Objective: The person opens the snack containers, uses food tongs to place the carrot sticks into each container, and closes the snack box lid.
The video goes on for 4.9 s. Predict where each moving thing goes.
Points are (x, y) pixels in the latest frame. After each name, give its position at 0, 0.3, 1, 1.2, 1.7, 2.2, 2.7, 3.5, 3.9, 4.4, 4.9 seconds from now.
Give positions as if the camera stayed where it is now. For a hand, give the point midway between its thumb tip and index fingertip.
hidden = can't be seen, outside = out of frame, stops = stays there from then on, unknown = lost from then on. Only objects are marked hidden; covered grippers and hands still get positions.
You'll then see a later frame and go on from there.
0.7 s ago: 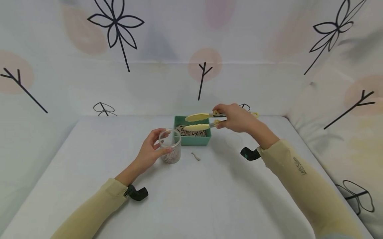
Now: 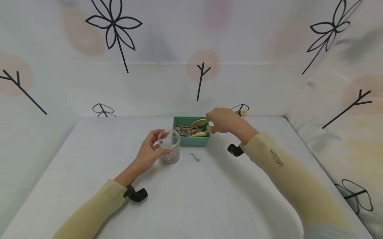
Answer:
yellow food tongs: (209, 125) (208, 126) (210, 119) (210, 120) (211, 116) (204, 110) (196, 127) (196, 130) (201, 125) (211, 121) (210, 124)
bunch of brownish snack sticks: hidden (193, 130) (189, 122) (189, 122) (187, 118) (177, 112) (168, 129) (169, 135) hidden hidden hidden
right hand: (214, 126) (212, 127) (215, 120) (215, 121) (215, 117) (208, 111) (199, 128) (200, 131) (206, 122) (215, 120) (213, 123)

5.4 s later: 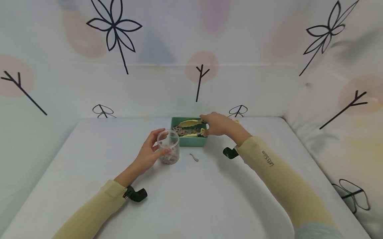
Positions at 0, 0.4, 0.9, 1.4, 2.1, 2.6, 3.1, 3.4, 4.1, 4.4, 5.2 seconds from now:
yellow food tongs: (204, 127) (203, 127) (205, 127) (206, 127) (200, 128) (204, 126) (207, 121) (211, 117) (213, 116) (209, 115) (198, 130)
bunch of brownish snack sticks: hidden hidden hidden hidden (185, 130) (185, 128) (184, 122) (186, 118) (186, 117) (180, 117) (170, 133)
right hand: (206, 125) (204, 126) (207, 127) (208, 126) (201, 127) (206, 126) (211, 120) (214, 118) (215, 116) (211, 116) (200, 132)

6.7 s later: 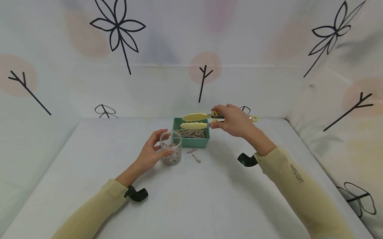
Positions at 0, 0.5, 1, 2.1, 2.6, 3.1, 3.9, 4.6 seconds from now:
yellow food tongs: (214, 120) (211, 126) (206, 128) (213, 120) (212, 115) (198, 127) (202, 128) (210, 126)
bunch of brownish snack sticks: hidden hidden (190, 131) (192, 123) (186, 117) (170, 132) (171, 142) hidden
right hand: (217, 120) (213, 126) (207, 128) (219, 120) (217, 116) (202, 128) (205, 129) (212, 125)

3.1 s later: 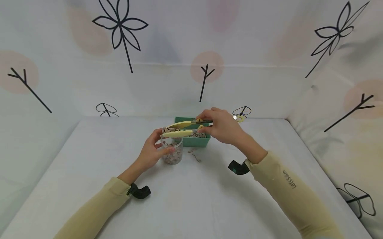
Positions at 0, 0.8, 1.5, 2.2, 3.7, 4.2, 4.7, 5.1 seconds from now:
yellow food tongs: (199, 127) (204, 127) (212, 126) (203, 128) (211, 122) (214, 116) (211, 113) (202, 122)
bunch of brownish snack sticks: (171, 131) (172, 141) hidden hidden hidden hidden hidden hidden
bunch of brownish snack sticks: hidden hidden hidden (188, 131) (190, 124) (189, 119) (183, 115) (172, 126)
right hand: (203, 127) (206, 128) (213, 125) (204, 128) (215, 122) (217, 116) (214, 113) (205, 123)

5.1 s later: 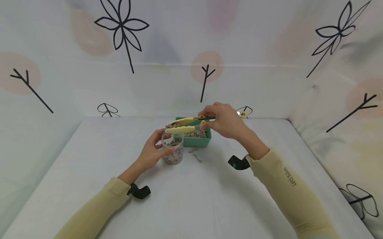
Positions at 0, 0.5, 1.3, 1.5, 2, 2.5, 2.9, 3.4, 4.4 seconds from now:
yellow food tongs: (202, 122) (199, 129) (202, 127) (210, 125) (222, 121) (219, 119) (215, 121) (205, 128) (204, 129)
bunch of brownish snack sticks: (173, 126) (172, 135) (173, 141) hidden hidden hidden hidden hidden hidden
right hand: (206, 123) (203, 131) (206, 129) (213, 125) (226, 121) (218, 122) (216, 127) (206, 128) (204, 129)

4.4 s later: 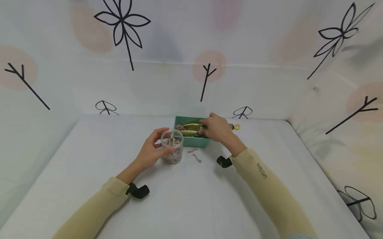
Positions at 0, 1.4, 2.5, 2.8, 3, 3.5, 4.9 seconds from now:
yellow food tongs: (204, 129) (215, 119) (203, 131) (202, 131) (202, 130) (206, 128) (271, 144)
bunch of brownish snack sticks: (186, 129) (189, 118) (177, 133) (176, 133) (176, 133) (173, 141) hidden
right hand: (204, 129) (217, 119) (205, 134) (204, 133) (204, 132) (208, 128) (277, 142)

